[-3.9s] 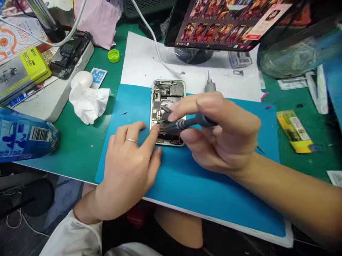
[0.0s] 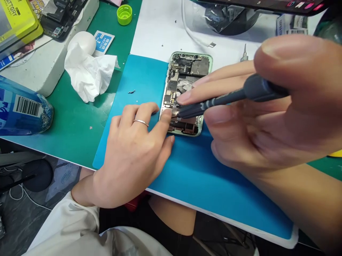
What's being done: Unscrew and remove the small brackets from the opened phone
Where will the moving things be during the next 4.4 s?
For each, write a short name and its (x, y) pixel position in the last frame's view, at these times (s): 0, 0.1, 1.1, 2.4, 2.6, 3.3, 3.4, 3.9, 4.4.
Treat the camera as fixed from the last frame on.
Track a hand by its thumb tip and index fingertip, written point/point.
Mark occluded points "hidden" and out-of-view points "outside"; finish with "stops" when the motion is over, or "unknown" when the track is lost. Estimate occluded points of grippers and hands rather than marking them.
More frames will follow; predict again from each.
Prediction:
dark gray precision screwdriver: (227, 98) (230, 95) hidden hidden (278, 74) (256, 69) (242, 80) (208, 104) (208, 104)
small dark metal bracket: (131, 92) (131, 92) (131, 92) (131, 92) (131, 92) (130, 90) (130, 91) (126, 97) (130, 113)
left hand: (169, 135)/(168, 115) (169, 134)/(168, 115) (172, 133)/(167, 113) (126, 107)/(133, 92) (124, 99)/(131, 91) (128, 86)/(119, 81) (127, 86)/(119, 80) (126, 89)/(118, 83) (127, 104)/(119, 97)

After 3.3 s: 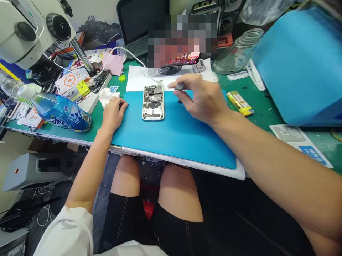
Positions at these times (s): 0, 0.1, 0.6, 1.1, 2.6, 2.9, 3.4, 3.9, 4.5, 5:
dark gray precision screwdriver: (179, 87) (178, 91) (175, 106) (175, 106) (179, 96) stops
small dark metal bracket: (128, 103) (127, 103) (126, 106) (127, 110) (149, 118) (150, 115) hidden hidden hidden hidden
left hand: (129, 104)/(125, 103) (129, 104)/(125, 102) (128, 106)/(125, 104) (129, 111)/(125, 110) (145, 116)/(146, 119) (147, 116)/(147, 119) (143, 117)/(146, 105) (143, 125)/(147, 112) (146, 125)/(149, 113) (148, 124)/(148, 115)
right hand: (174, 92)/(171, 85) (172, 95)/(166, 89) (174, 107)/(170, 114) (176, 105)/(168, 111) (150, 119)/(149, 116) (151, 119)/(148, 117) (150, 111)/(152, 113) stops

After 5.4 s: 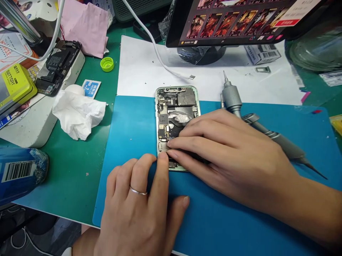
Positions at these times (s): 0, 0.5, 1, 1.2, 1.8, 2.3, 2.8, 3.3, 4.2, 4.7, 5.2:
left hand: (175, 191)/(165, 157) (179, 190)/(164, 155) (181, 192)/(167, 156) (182, 192)/(167, 156) (181, 193)/(167, 156) (181, 191)/(167, 155) (182, 192)/(168, 155) (178, 189)/(166, 146) (178, 187)/(167, 146) (181, 188)/(165, 147) (183, 223)/(176, 168)
right hand: (170, 149)/(172, 151) (173, 147)/(173, 149) (175, 147)/(173, 149) (174, 147)/(173, 149) (172, 148)/(174, 151) (172, 146)/(172, 149) (173, 147)/(173, 150) (192, 144)/(182, 141) unknown

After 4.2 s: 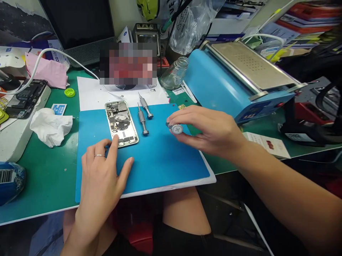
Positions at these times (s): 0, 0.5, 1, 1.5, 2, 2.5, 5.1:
silver knurled screwdriver: (175, 128) (178, 132) (150, 126) (106, 125) (135, 122) (133, 130) hidden
left hand: (128, 157)/(117, 136) (130, 157)/(117, 137) (135, 175)/(124, 145) (117, 166)/(118, 155) (114, 154)/(112, 147) (115, 156)/(117, 152) (117, 157)/(119, 156)
right hand: (173, 129)/(170, 130) (172, 137)/(171, 130) (138, 134)/(135, 108) (105, 134)/(102, 119) (129, 131)/(128, 105) (126, 143)/(124, 110) unknown

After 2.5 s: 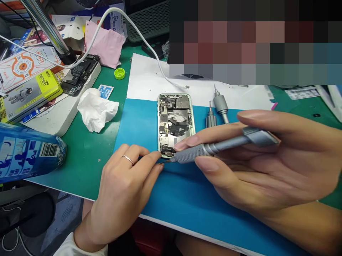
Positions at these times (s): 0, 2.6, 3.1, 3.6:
left hand: (157, 162)/(161, 158) (159, 165)/(162, 164) stops

